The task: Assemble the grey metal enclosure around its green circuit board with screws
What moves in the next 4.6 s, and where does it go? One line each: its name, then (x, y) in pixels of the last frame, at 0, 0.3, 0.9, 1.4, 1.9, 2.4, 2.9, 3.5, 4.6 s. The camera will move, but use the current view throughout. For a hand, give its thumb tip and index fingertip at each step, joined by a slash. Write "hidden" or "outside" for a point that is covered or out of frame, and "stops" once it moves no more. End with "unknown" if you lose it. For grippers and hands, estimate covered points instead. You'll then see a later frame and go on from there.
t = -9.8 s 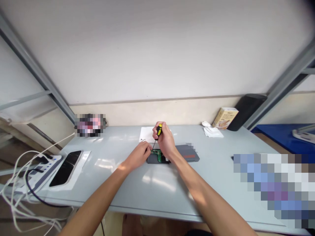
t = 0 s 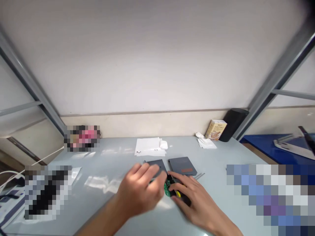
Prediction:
black and yellow screwdriver: (183, 195) (189, 183) (188, 185) stops
left hand: (159, 180)/(163, 173) (155, 177)/(158, 175) (150, 171)/(147, 180) (147, 167)/(147, 172) (150, 172)/(153, 171) (160, 189)/(161, 178) (158, 186)/(160, 183) (158, 186)/(160, 186) (157, 182)/(159, 185)
right hand: (174, 196)/(171, 193) (183, 180)/(178, 176) stops

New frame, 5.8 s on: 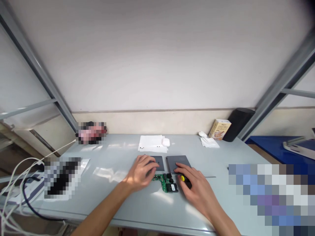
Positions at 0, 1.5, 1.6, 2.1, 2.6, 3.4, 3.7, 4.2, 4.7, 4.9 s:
black and yellow screwdriver: (187, 180) (188, 179) (187, 179) (186, 184) (183, 183) (178, 190) (171, 166) (164, 164) stops
green circuit board: (164, 182) (165, 181) (164, 182) (164, 182) (163, 182) (162, 182) (157, 162) (153, 161) stops
plain grey metal enclosure half: (156, 163) (155, 163) (154, 163) (154, 163) (152, 163) (151, 162) (151, 162) (150, 163) stops
left hand: (154, 167)/(159, 167) (157, 178)/(159, 176) (157, 178)/(159, 176) (149, 162)/(153, 161) (142, 158)/(145, 155) (141, 157)/(145, 154) (140, 156)/(144, 152) (140, 156)/(145, 153) stops
right hand: (181, 176)/(175, 173) (182, 176)/(175, 169) (182, 176)/(175, 169) (179, 178)/(172, 176) (174, 178)/(170, 175) (169, 194)/(166, 184) (162, 171)/(160, 164) (157, 168)/(156, 161) stops

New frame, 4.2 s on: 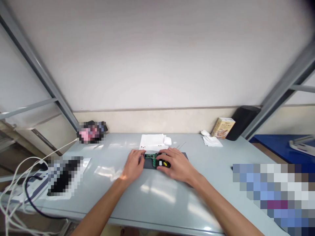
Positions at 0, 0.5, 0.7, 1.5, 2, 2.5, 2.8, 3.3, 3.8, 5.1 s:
black and yellow screwdriver: (166, 163) (167, 165) (167, 165) (167, 164) (165, 166) (188, 149) (189, 148) (174, 146) (174, 147) (177, 146)
left hand: (142, 155)/(147, 152) (142, 155)/(147, 153) (143, 156)/(148, 153) (142, 155)/(147, 153) (142, 157)/(148, 153) (149, 159)/(153, 153) (161, 171)/(166, 157) (160, 172)/(163, 158) (161, 172)/(163, 159) (156, 148)/(157, 149)
right hand: (159, 167)/(157, 160) (158, 168)/(157, 162) (159, 168)/(158, 162) (159, 167)/(158, 161) (157, 172)/(157, 164) (182, 146)/(179, 144) (188, 142)/(185, 141) (171, 147)/(170, 145) (173, 147)/(171, 145) (179, 142)/(176, 144)

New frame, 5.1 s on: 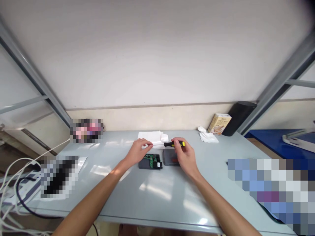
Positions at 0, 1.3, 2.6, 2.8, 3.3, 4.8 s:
black and yellow screwdriver: (173, 144) (174, 142) (177, 142) (175, 144) (175, 143) (181, 142)
left hand: (152, 146)/(153, 147) (157, 144)/(157, 145) (150, 145)/(152, 147) (151, 146)/(153, 149) (151, 146)/(153, 150) (153, 154)/(155, 147)
right hand: (175, 140)/(172, 142) (175, 139)/(173, 139) (180, 138)/(176, 141) (179, 138)/(175, 142) (179, 138)/(176, 141) (186, 135)/(183, 138)

